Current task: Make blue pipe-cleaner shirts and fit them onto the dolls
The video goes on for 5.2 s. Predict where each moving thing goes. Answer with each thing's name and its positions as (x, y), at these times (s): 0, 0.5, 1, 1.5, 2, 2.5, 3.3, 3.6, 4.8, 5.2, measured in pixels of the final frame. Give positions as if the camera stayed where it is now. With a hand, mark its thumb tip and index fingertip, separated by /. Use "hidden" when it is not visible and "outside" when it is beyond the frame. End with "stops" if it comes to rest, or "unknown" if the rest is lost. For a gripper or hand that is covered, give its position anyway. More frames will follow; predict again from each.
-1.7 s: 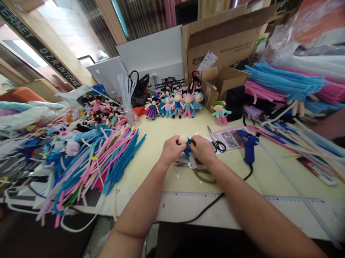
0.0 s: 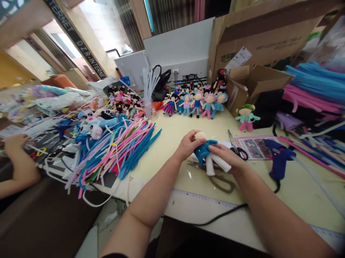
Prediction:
pipe-cleaner doll with blue arms and white legs: (206, 151) (210, 150) (214, 148) (214, 146) (223, 141) (213, 144) (209, 150) (211, 150) (206, 156) (206, 156)
blue pipe-cleaner shirt piece: (201, 153) (204, 150) (206, 148) (202, 143) (204, 141) (202, 155) (202, 155) (202, 155) (210, 142) (207, 145)
left hand: (206, 138)/(202, 135) (205, 139)/(198, 137) (204, 140)/(201, 139) (198, 135)/(194, 133) (196, 143)/(195, 141) (202, 141)/(202, 141) (203, 146)/(206, 146) (205, 146)/(206, 145) (208, 142)/(205, 141) (206, 140)/(204, 142)
right hand: (207, 144)/(206, 149) (210, 144)/(208, 146) (212, 142)/(211, 143) (212, 140)/(211, 139) (218, 137)/(221, 135) (213, 141)/(214, 139) (215, 142)/(216, 145) (216, 139)/(219, 142) (211, 140)/(213, 146) (206, 146)/(204, 144)

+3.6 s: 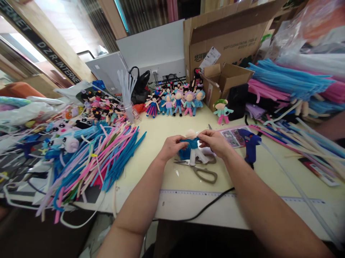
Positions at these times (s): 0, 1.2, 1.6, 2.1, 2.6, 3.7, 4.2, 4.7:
pipe-cleaner doll with blue arms and white legs: (192, 146) (187, 152) stops
blue pipe-cleaner shirt piece: (184, 153) (190, 139) (188, 142) (188, 141) (188, 141) (187, 141) (188, 141) (184, 138)
left hand: (188, 143)/(189, 142) (189, 140)/(187, 138) (187, 138)/(186, 139) (188, 141)/(186, 140) (186, 138)/(184, 137) (189, 144)/(186, 137) (188, 140)/(186, 142) (182, 135)/(184, 137)
right hand: (197, 136)/(200, 137) (192, 137)/(195, 142) (189, 143)/(187, 142) (191, 141)/(193, 144) (190, 139)/(191, 140) (192, 140)/(190, 136) (191, 140)/(190, 140) (187, 136)/(186, 136)

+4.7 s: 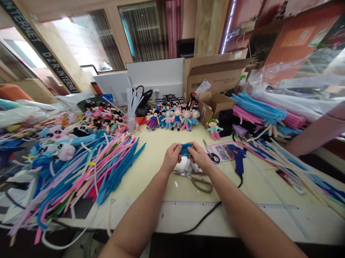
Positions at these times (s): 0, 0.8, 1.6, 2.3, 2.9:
blue pipe-cleaner shirt piece: (185, 149) (184, 153) (187, 153) (211, 94) hidden
left hand: (183, 146)/(183, 149) (183, 150)/(184, 150) (186, 158)/(188, 155) (179, 146)/(179, 143) (178, 148)/(179, 149)
right hand: (187, 148)/(186, 148) (187, 150)/(187, 152) (190, 152)/(190, 150) (216, 93)/(218, 92) (188, 159)/(185, 155)

